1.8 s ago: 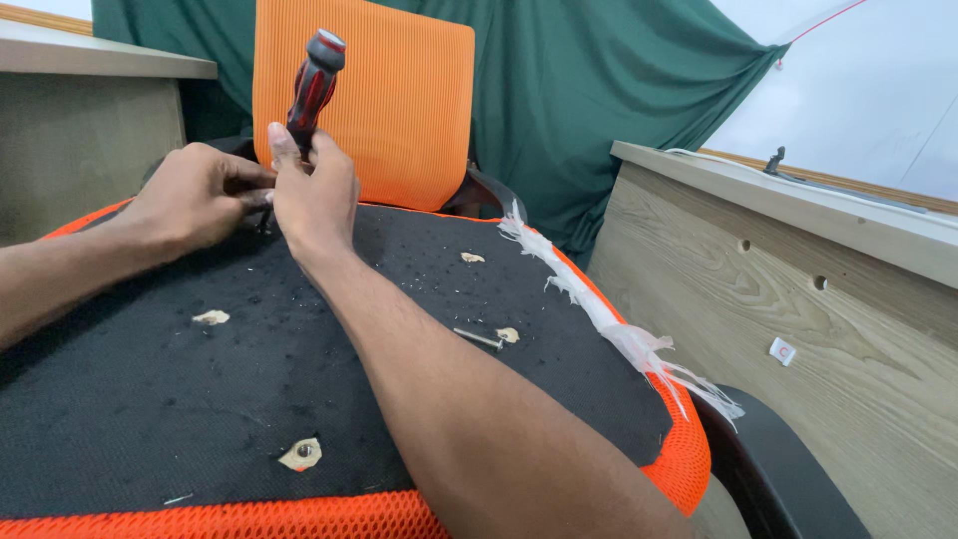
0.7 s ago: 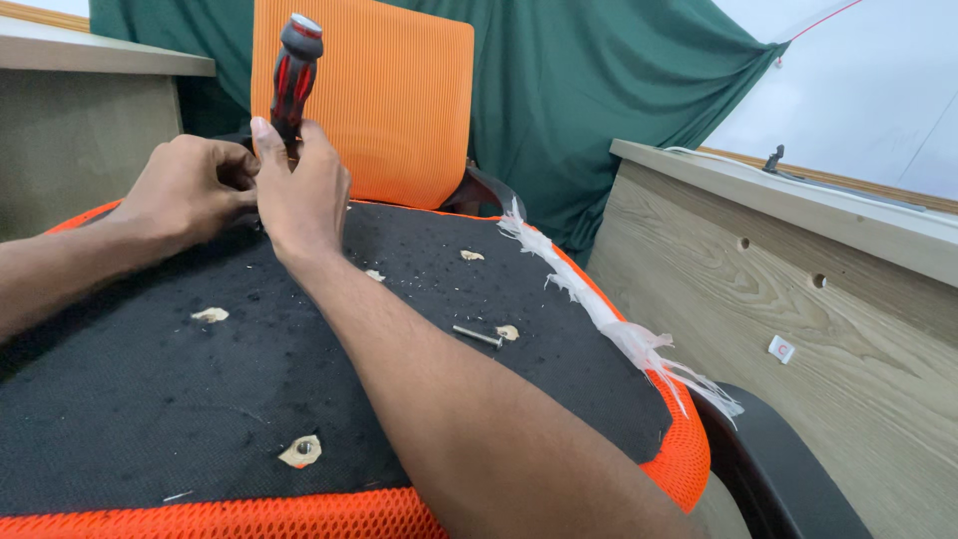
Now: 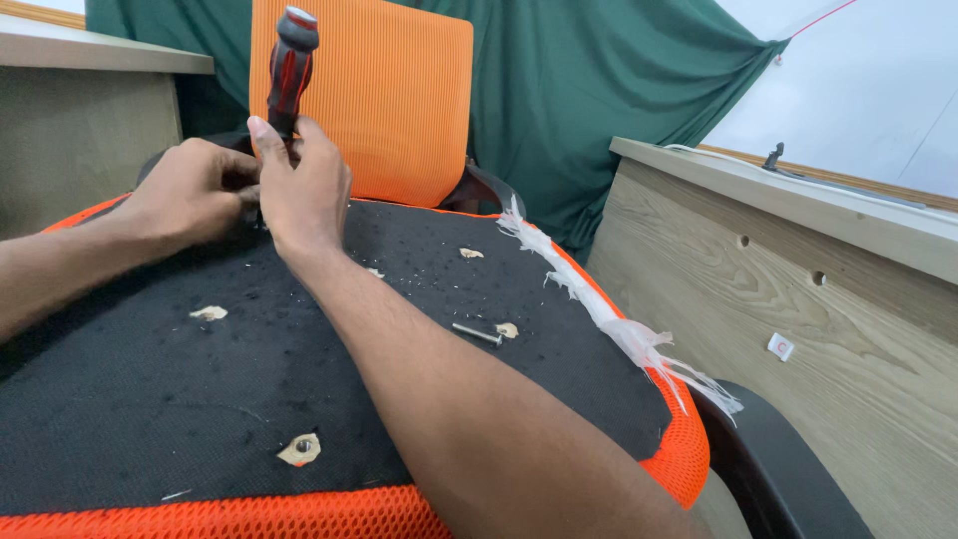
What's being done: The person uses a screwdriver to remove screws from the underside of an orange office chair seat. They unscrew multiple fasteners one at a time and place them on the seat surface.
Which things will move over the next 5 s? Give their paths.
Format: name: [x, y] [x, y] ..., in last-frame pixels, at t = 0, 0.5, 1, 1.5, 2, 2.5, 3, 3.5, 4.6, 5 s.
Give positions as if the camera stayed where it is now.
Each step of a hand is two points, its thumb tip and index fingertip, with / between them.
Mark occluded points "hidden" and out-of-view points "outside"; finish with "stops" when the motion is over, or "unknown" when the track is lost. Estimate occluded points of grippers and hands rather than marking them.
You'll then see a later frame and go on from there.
red and black screwdriver: [283, 111] [286, 112] [289, 109] [288, 110] [289, 112] [276, 107] [286, 109] [307, 118] stops
right hand: [253, 122]/[268, 143] [268, 123]/[280, 132] [277, 120]/[279, 137] [272, 121]/[277, 138] [268, 123]/[276, 140] [259, 125]/[272, 126] [268, 123]/[277, 136] [286, 128]/[287, 147] [284, 119]/[287, 142] [279, 117]/[285, 138]

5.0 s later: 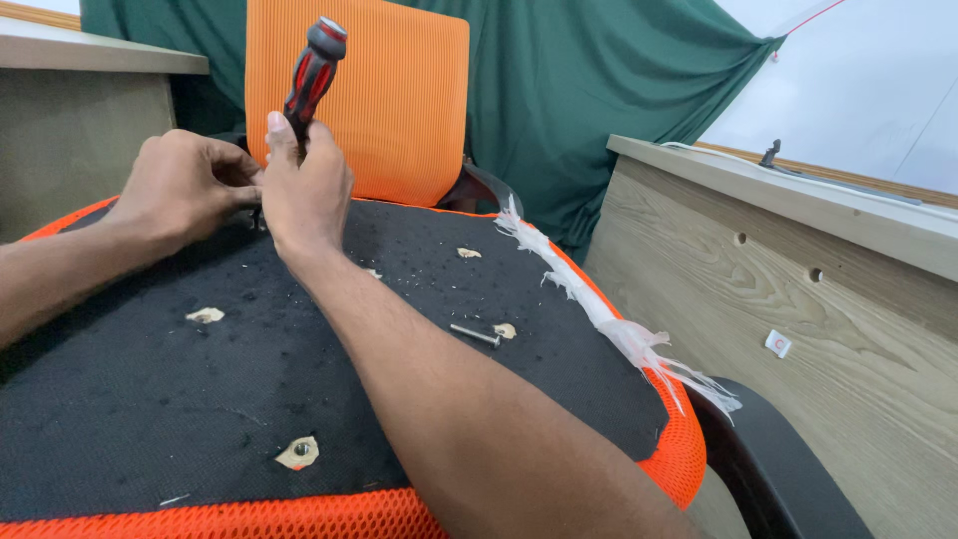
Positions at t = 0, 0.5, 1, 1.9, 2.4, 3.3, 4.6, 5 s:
left hand: [260, 194]/[256, 177] [253, 197]/[259, 176] [261, 190]/[258, 175] [251, 187]/[268, 167] [257, 189]/[256, 168] [258, 182]/[269, 170] [262, 195]/[282, 192] [257, 194]/[261, 178]

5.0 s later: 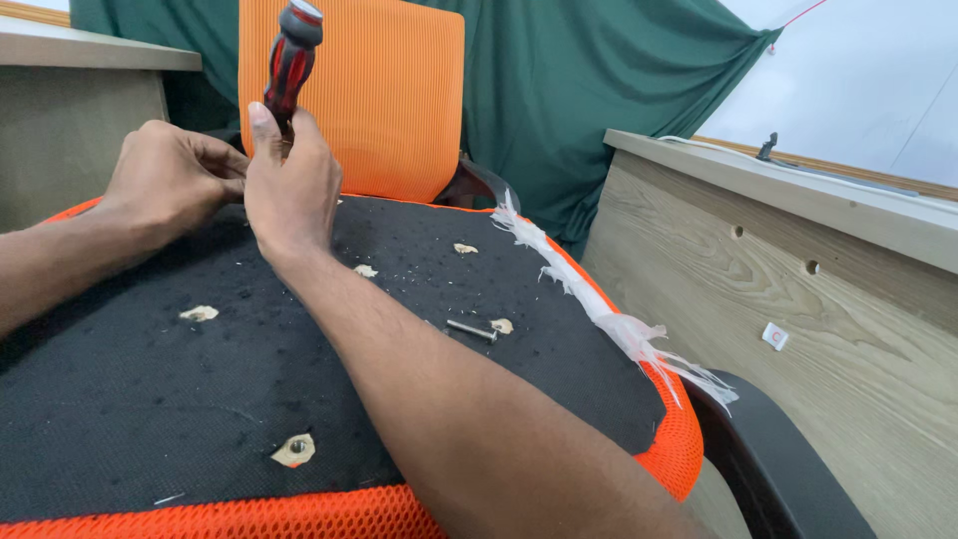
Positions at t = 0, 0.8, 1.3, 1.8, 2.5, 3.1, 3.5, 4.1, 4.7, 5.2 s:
red and black screwdriver: [280, 102] [285, 99] [292, 100] [300, 102] [304, 106] [296, 106] [300, 104] [291, 103] [293, 100] [275, 94]
right hand: [256, 106]/[267, 122] [264, 109]/[268, 130] [267, 103]/[273, 124] [274, 105]/[280, 129] [279, 106]/[284, 134] [264, 107]/[281, 137] [286, 112]/[278, 129] [259, 108]/[270, 133] [269, 110]/[277, 125] [265, 109]/[270, 112]

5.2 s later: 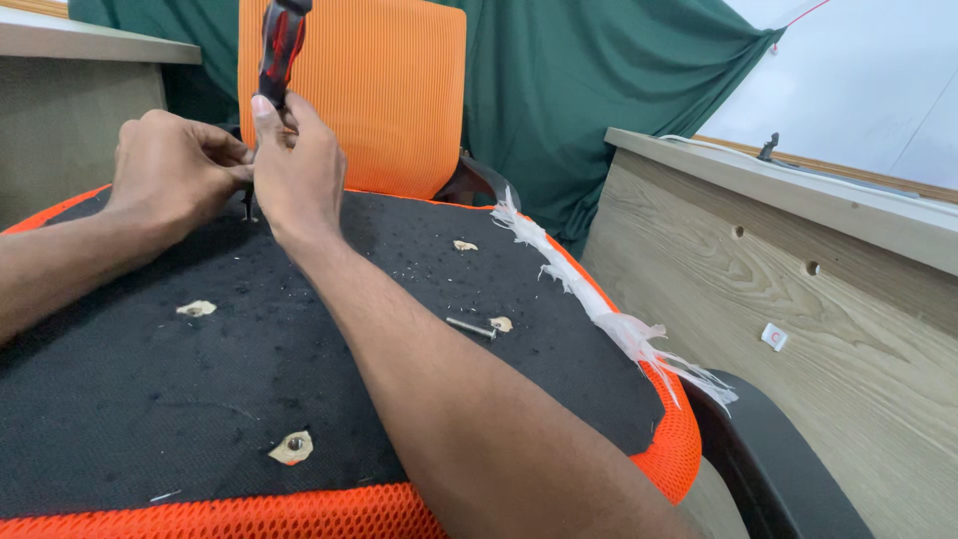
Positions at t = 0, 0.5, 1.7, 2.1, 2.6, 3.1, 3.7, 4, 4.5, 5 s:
red and black screwdriver: [272, 87] [276, 85] [282, 87] [290, 88] [258, 74] [252, 73] [260, 75] [262, 76] [270, 76] [275, 81]
left hand: [250, 170]/[245, 156] [252, 164]/[257, 150] [251, 168]/[249, 155] [256, 166]/[268, 156] [249, 156]/[242, 140] [239, 163]/[248, 145] [246, 166]/[252, 145] [239, 160]/[239, 146] [245, 159]/[250, 139] [245, 169]/[262, 156]
right hand: [262, 102]/[267, 106] [266, 99]/[266, 117] [259, 91]/[269, 112] [264, 89]/[272, 125] [236, 86]/[250, 97] [241, 90]/[249, 91] [247, 91]/[255, 102] [244, 91]/[250, 102] [249, 91]/[259, 97] [249, 89]/[259, 105]

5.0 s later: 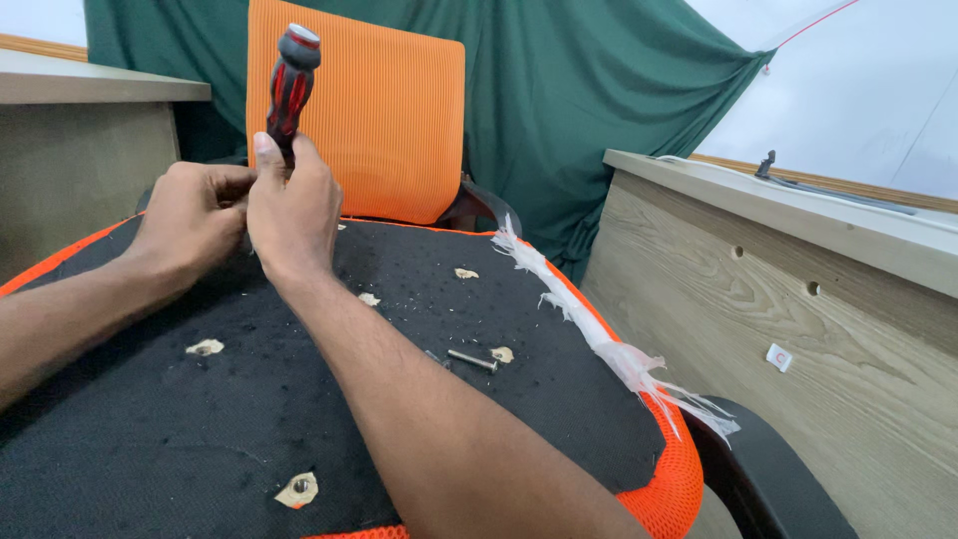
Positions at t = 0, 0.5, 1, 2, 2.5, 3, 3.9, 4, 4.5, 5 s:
red and black screwdriver: [281, 124] [280, 124] [282, 124] [367, 138] [396, 158] [366, 144] [558, 245] [559, 272] [569, 254] [573, 247]
orange chair seat with black underside: [302, 385] [302, 385] [302, 385] [302, 385] [302, 385] [302, 385] [318, 348] [321, 348] [320, 328] [324, 328]
black screw: [250, 241] hidden hidden [280, 229] [333, 286] stops
left hand: [253, 206]/[269, 193] [252, 198]/[257, 180] [256, 192]/[258, 179] [284, 220]/[279, 222] [331, 255]/[344, 250] [212, 241]/[221, 234] [105, 248]/[113, 265] [106, 246]/[113, 266] [127, 244]/[124, 280] [126, 244]/[90, 267]
right hand: [257, 133]/[267, 147] [253, 133]/[263, 152] [262, 131]/[270, 143] [344, 128]/[355, 145] [375, 144]/[399, 149] [341, 124]/[358, 146] [504, 236]/[541, 264] [510, 257]/[549, 280] [533, 219]/[554, 256] [546, 229]/[556, 258]

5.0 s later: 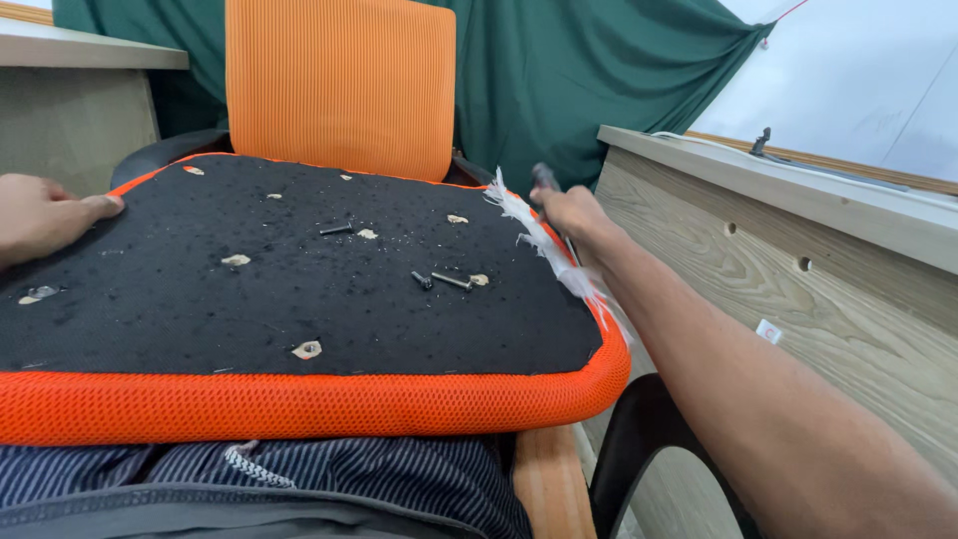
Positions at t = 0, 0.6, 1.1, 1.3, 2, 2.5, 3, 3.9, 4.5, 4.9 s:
red and black screwdriver: [557, 210] [200, 56] [96, 295] [106, 291] [146, 110] [78, 130] [45, 146] [3, 132] outside outside
orange chair seat with black underside: [319, 277] [290, 276] [292, 282] [306, 279] stops
left hand: [119, 206]/[83, 230] outside/[11, 269] outside outside/[10, 263] outside/[25, 261] outside/[9, 251] [11, 291]/[44, 274] [21, 257]/[27, 247] [8, 249]/[49, 252] [11, 245]/[38, 237]
right hand: [531, 192]/[541, 221] [128, 29]/[195, 100] [141, 274]/[165, 258] [111, 246]/[142, 250] [96, 114]/[109, 111] [32, 152]/[97, 161] outside/[52, 182] outside/[25, 152] outside outside

